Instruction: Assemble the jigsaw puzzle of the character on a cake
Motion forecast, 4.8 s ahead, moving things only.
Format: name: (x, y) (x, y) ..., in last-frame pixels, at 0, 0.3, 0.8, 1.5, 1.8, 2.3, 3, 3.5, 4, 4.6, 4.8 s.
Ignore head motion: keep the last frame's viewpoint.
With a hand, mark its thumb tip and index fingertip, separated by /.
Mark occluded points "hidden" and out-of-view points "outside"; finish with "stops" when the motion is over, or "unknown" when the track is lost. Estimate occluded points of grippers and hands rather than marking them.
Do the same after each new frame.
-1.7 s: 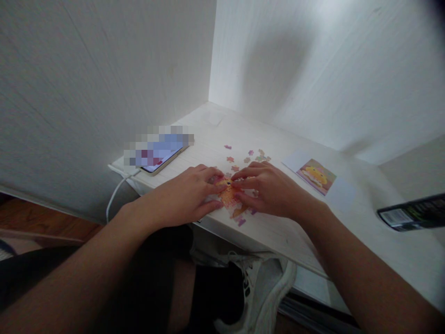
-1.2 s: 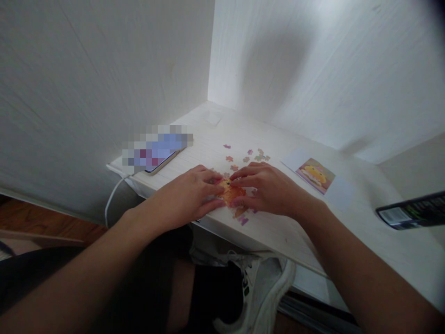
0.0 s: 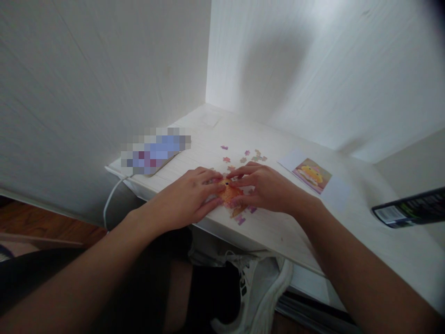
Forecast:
partly assembled jigsaw section: (231, 199) (229, 199) (225, 197) (220, 190) (220, 191) (222, 188) stops
left hand: (223, 201)/(228, 192) (220, 199)/(229, 188) (218, 207)/(231, 189) (214, 186)/(217, 179) (214, 183)/(219, 180) (217, 189)/(222, 182) (215, 192)/(227, 183) (213, 192)/(226, 179) (213, 187)/(225, 179) (213, 187)/(219, 183) (213, 186)/(223, 175)
right hand: (231, 204)/(228, 190) (230, 203)/(224, 186) (226, 198)/(222, 181) (242, 173)/(234, 173) (229, 188)/(220, 176) (230, 193)/(228, 184) (230, 193)/(227, 189) (230, 193)/(225, 189) (229, 193)/(228, 189) (224, 195)/(220, 185) (222, 196)/(220, 184)

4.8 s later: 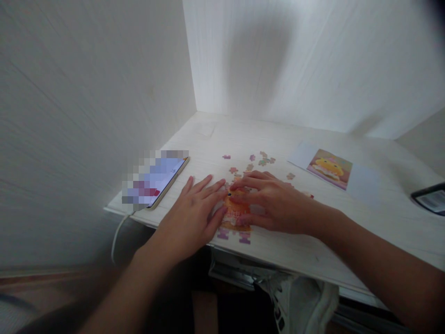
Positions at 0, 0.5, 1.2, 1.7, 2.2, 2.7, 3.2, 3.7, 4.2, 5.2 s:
left hand: (224, 208)/(232, 192) (227, 210)/(231, 192) (223, 205)/(233, 188) (222, 205)/(234, 187) (224, 211)/(230, 184) (226, 228)/(227, 184) (231, 230)/(234, 197) stops
right hand: (237, 219)/(231, 203) (240, 210)/(230, 196) (245, 195)/(237, 191) (255, 175)/(247, 171) (254, 177)/(245, 176) (246, 187)/(242, 183) (245, 196)/(240, 192) (244, 188)/(240, 184) (245, 195)/(237, 190) (246, 197)/(237, 193)

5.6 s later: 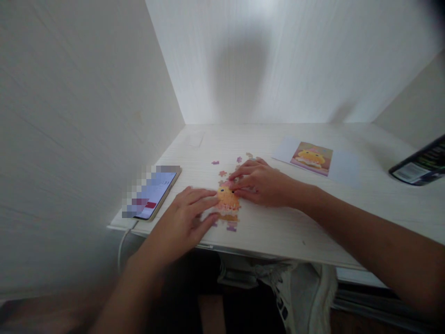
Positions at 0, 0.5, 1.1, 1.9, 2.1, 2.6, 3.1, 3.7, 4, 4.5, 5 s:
left hand: (217, 218)/(223, 202) (239, 252)/(240, 223) (239, 266)/(240, 225) (237, 260)/(244, 222) (237, 262)/(243, 219) (235, 273)/(240, 222) (232, 280)/(240, 225) (232, 280)/(236, 228) (220, 282)/(237, 235) (217, 285)/(237, 241) (231, 293)/(243, 237)
right hand: (236, 193)/(230, 194) (235, 191)/(227, 189) (236, 194)/(225, 190) (236, 199)/(217, 207) (239, 197)/(217, 205) (249, 192)/(221, 192) (249, 191)/(221, 193) (252, 188)/(222, 190) (256, 188)/(227, 181) (255, 187)/(226, 182) (258, 191)/(225, 183)

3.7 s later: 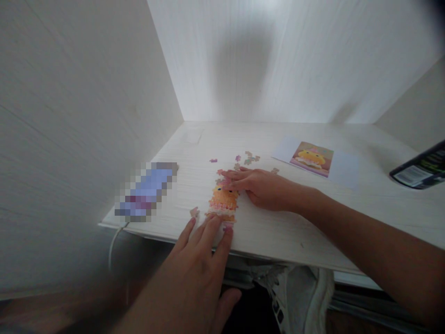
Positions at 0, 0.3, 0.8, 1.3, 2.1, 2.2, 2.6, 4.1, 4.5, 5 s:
left hand: (226, 283)/(232, 230) (214, 286)/(233, 236) (211, 289)/(233, 243) (225, 298)/(240, 239) (253, 264)/(237, 210) (257, 259)/(237, 209) (254, 253)/(239, 210) (266, 211)/(242, 177) (263, 202)/(238, 174) (264, 201)/(237, 174)
right hand: (250, 189)/(219, 190) (254, 189)/(225, 180) (253, 187)/(224, 182) (257, 192)/(223, 183) (251, 192)/(223, 195) (251, 193)/(223, 197) (249, 187)/(220, 188) (281, 138)/(267, 142) (293, 134)/(279, 135) (290, 136)/(276, 138)

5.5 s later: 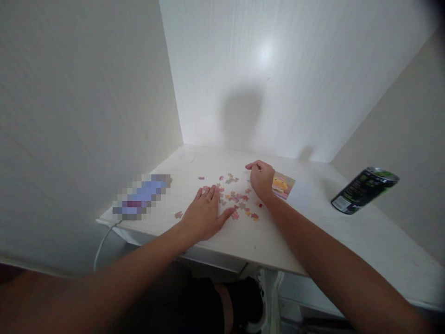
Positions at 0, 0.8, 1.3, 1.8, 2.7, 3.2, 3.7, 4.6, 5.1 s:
purple puzzle piece: (221, 177) (221, 177) (221, 177) (221, 177) (221, 179) (227, 182) (217, 186) (191, 220) (190, 227)
beige-pink puzzle piece: (178, 214) (180, 209) (184, 200) hidden hidden hidden hidden hidden hidden
left hand: (233, 210)/(219, 189) (181, 216)/(183, 210) (183, 202)/(187, 204) (191, 193)/(188, 195) (202, 184)/(205, 183) (198, 184)/(201, 183) stops
right hand: (256, 168)/(247, 168) (250, 171)/(242, 172) (248, 172)/(241, 172) (246, 172)/(238, 172) (228, 183)/(221, 179) (227, 184)/(226, 185) (218, 189)/(216, 185) (194, 227)/(187, 220) (196, 233)/(189, 230)

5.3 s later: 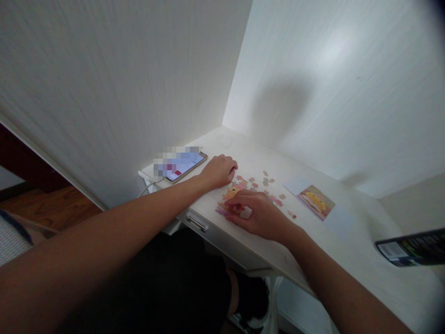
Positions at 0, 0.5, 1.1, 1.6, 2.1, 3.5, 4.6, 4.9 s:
left hand: (233, 171)/(235, 170) (233, 170)/(235, 170) (234, 170)/(236, 170) (234, 170)/(237, 170) (233, 171)/(235, 171) (226, 215)/(221, 208) (234, 172)/(238, 169) (236, 174)/(236, 176)
right hand: (228, 216)/(224, 209) (226, 219)/(220, 216) (233, 223)/(226, 222) (238, 225)/(226, 225) (236, 221)/(225, 219) (232, 223)/(234, 220) (260, 175)/(258, 178) (269, 171)/(267, 173)

